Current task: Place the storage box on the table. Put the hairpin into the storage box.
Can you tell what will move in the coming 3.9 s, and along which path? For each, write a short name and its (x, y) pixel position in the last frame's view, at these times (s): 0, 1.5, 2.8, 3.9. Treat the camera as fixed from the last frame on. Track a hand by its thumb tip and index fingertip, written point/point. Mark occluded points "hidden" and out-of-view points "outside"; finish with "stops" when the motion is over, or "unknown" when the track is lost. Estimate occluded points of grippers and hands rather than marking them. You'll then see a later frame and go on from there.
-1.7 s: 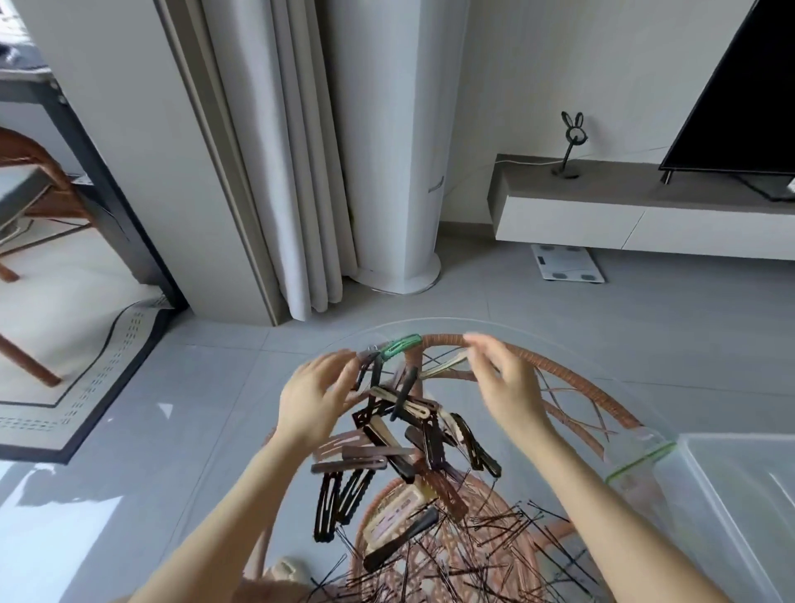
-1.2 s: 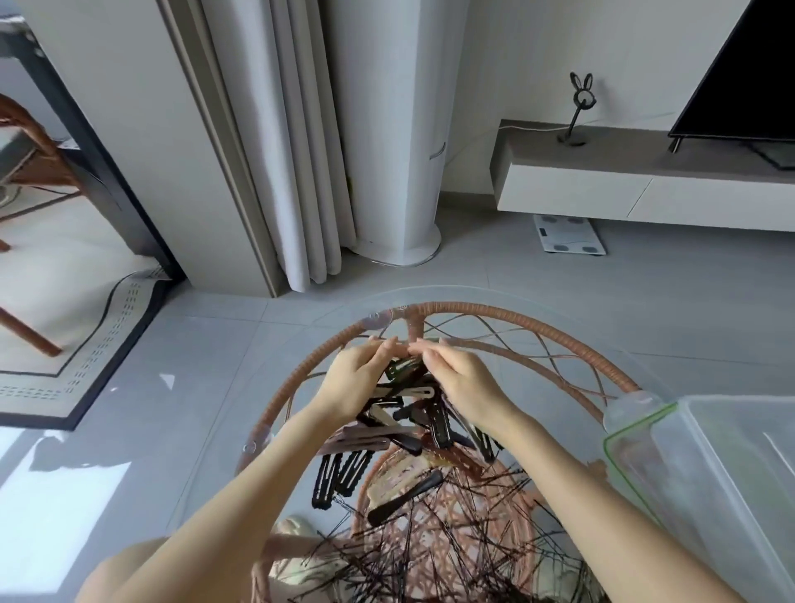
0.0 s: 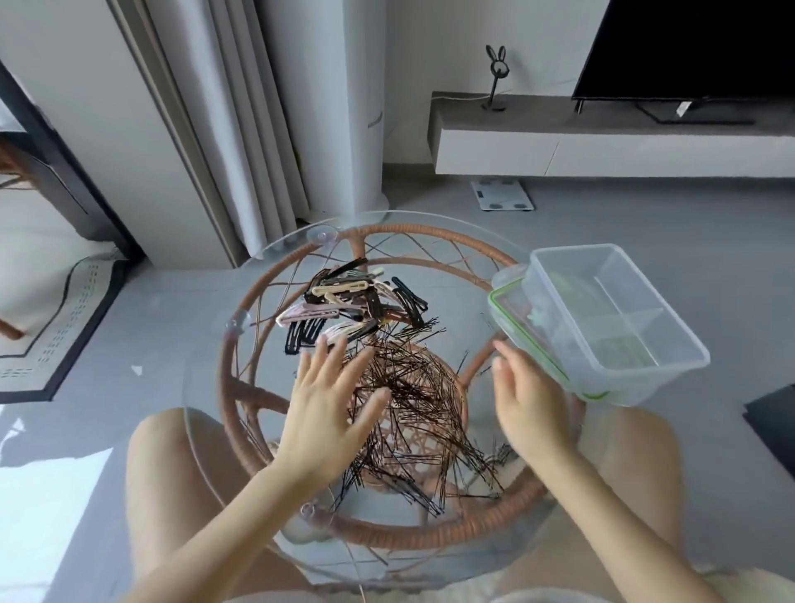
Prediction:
clear plastic storage box: (609, 321) (609, 321) (589, 307) (533, 275)
bunch of black bobby pins: (407, 410) (385, 384) (371, 394) (371, 394)
left hand: (388, 385)/(375, 337) (325, 367)/(299, 341) (320, 268)/(315, 263) (331, 274)/(334, 266)
right hand: (495, 355)/(494, 334) (469, 376)/(475, 362) (547, 325)/(543, 323) (379, 280)/(388, 280)

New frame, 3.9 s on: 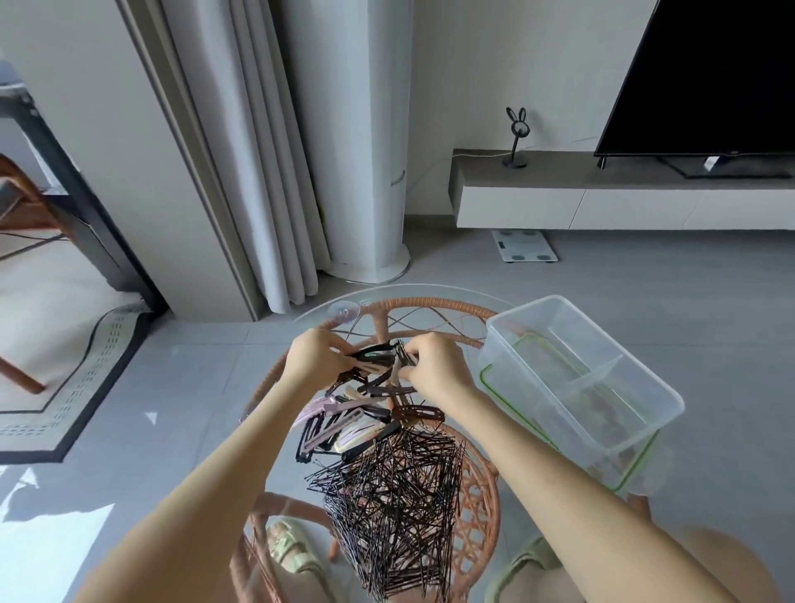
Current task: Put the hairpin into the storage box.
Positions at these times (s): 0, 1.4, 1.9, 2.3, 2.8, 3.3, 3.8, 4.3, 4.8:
bunch of assorted hair clips: (363, 395) (383, 402) (361, 404) (366, 403) (428, 399) (428, 399) (428, 399) (428, 399) (349, 409)
green hair clip: hidden hidden (371, 358) (371, 358) (371, 358) (371, 358) (371, 358) (371, 358) (443, 346)
left hand: (351, 360)/(355, 350) (395, 342)/(390, 318) (358, 410)/(354, 360) (345, 395)/(352, 378) (333, 345)/(337, 338) (491, 296)/(490, 290) (511, 302)/(520, 302) (360, 426)/(338, 369) (330, 413)/(325, 407)
right hand: (402, 369)/(412, 370) (467, 359)/(463, 327) (369, 402)/(356, 350) (381, 373)/(376, 364) (456, 300)/(458, 292) (517, 323)/(515, 329) (598, 286)/(576, 287) (363, 402)/(371, 325) (348, 401)/(342, 369)

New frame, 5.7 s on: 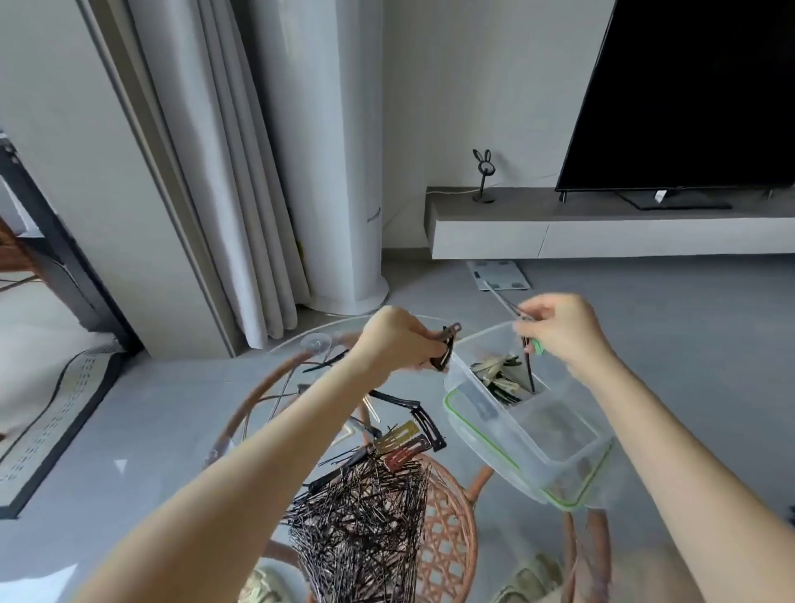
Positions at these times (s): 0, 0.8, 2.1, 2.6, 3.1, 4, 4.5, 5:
bunch of assorted hair clips: (391, 429) (391, 429) (391, 429) (391, 429) (395, 448) (528, 357) (507, 376) (507, 376)
long black hair clip: (325, 362) (325, 362) (325, 362) (325, 362) (325, 362) (325, 362) (347, 352) (419, 368)
green hair clip: (534, 344) hidden hidden hidden (529, 372) stops
left hand: (441, 346)/(439, 351) (334, 370)/(357, 364) (446, 345)/(441, 345) (472, 341)/(470, 340) (290, 476)/(287, 453) (485, 345)/(468, 364) (357, 366)/(351, 348) (423, 356)/(422, 359)
right hand: (515, 331)/(514, 314) (452, 345)/(445, 343) (496, 354)/(505, 343) (516, 357)/(504, 354) (403, 468)/(401, 405) (504, 345)/(533, 368) (441, 357)/(439, 367) (421, 363)/(420, 350)

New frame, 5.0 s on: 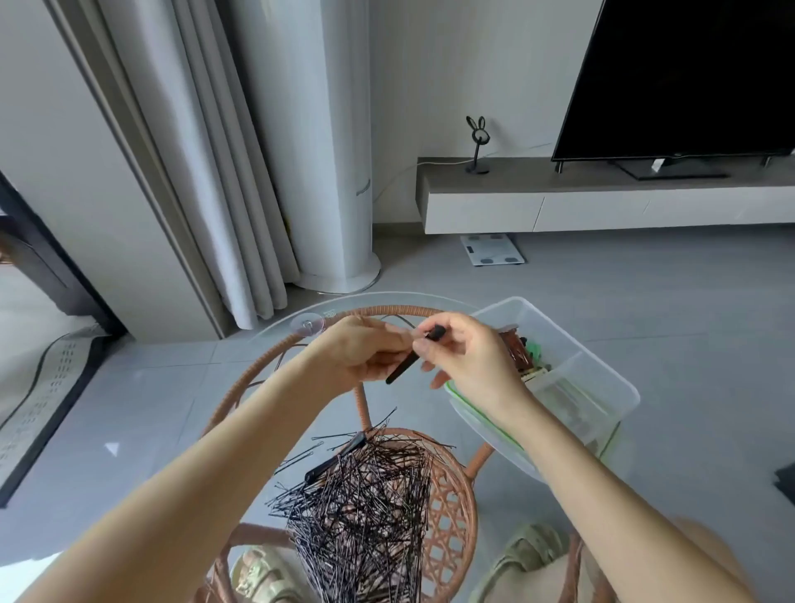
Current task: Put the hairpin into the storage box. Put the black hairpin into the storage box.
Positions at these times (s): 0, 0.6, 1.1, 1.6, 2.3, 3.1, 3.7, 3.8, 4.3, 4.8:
clear plastic storage box: (549, 379) (549, 379) (549, 379) (549, 379) (549, 379) (539, 384) (525, 388) stops
bunch of black bobby pins: (360, 512) (360, 512) (360, 512) (360, 512) (369, 539) (368, 552) (372, 546) (375, 547) (370, 524) (362, 531)
long black hair clip: (415, 354) (531, 360) stops
black duckbill hair clip: (335, 458) (335, 458) (351, 445) (501, 346) (509, 361) hidden hidden hidden hidden hidden
left hand: (418, 340)/(418, 344) (324, 442)/(319, 443) (299, 430)/(308, 433) (332, 431)/(335, 419) (345, 459)/(345, 438) (367, 481)/(389, 473) (359, 591)/(341, 469) outside/(356, 480) (339, 532)/(345, 479) (311, 503)/(315, 484)
right hand: (417, 348)/(416, 334) (416, 439)/(408, 415) (387, 424)/(374, 427) (531, 356)/(521, 344) (378, 471)/(370, 442) (523, 430)/(534, 412) (402, 565)/(419, 459) outside/(403, 486) (412, 535)/(398, 481) (448, 490)/(440, 464)

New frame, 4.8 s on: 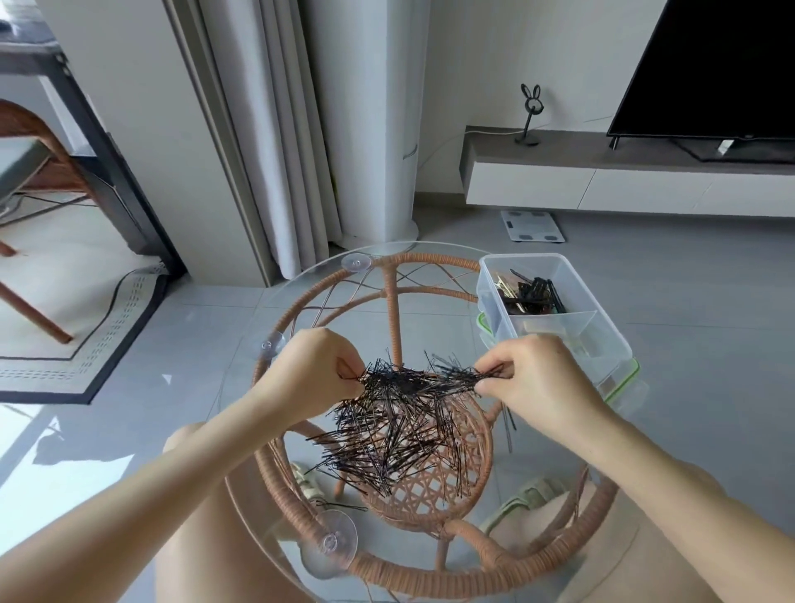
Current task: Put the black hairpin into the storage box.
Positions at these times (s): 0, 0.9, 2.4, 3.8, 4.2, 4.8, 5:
left hand: (363, 379)/(366, 368) (388, 354)/(392, 341) (421, 336)/(411, 330) (388, 434)/(381, 371) (372, 411)/(368, 397) (360, 385)/(358, 384) (365, 381)/(365, 379)
right hand: (476, 381)/(471, 363) (545, 346)/(532, 341) (470, 432)/(467, 369) (409, 441)/(411, 391) (429, 405)/(425, 394) (537, 315)/(529, 298) (548, 331)/(540, 322)

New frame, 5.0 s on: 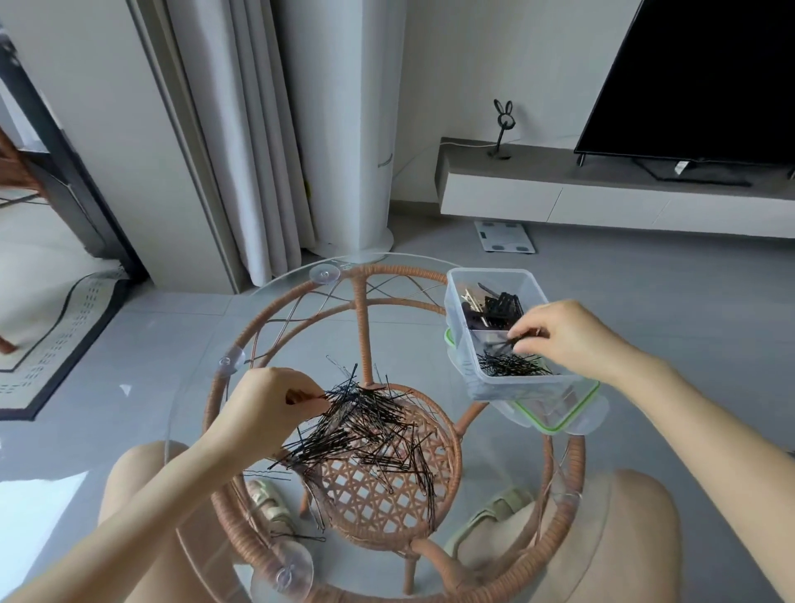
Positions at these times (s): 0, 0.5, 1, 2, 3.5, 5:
bunch of black bobby pins: (358, 429) (405, 429) (405, 429) (372, 431) (355, 427) (372, 434)
left hand: (328, 399)/(328, 396) (439, 347)/(440, 347) (519, 345)/(511, 349) (358, 369)/(361, 354) (342, 440)/(332, 417) (424, 326)/(410, 328)
right hand: (513, 347)/(506, 338) (534, 326)/(523, 324) (572, 335)/(567, 342) (381, 391)/(392, 377) (383, 419)/(387, 415) (534, 327)/(531, 330)

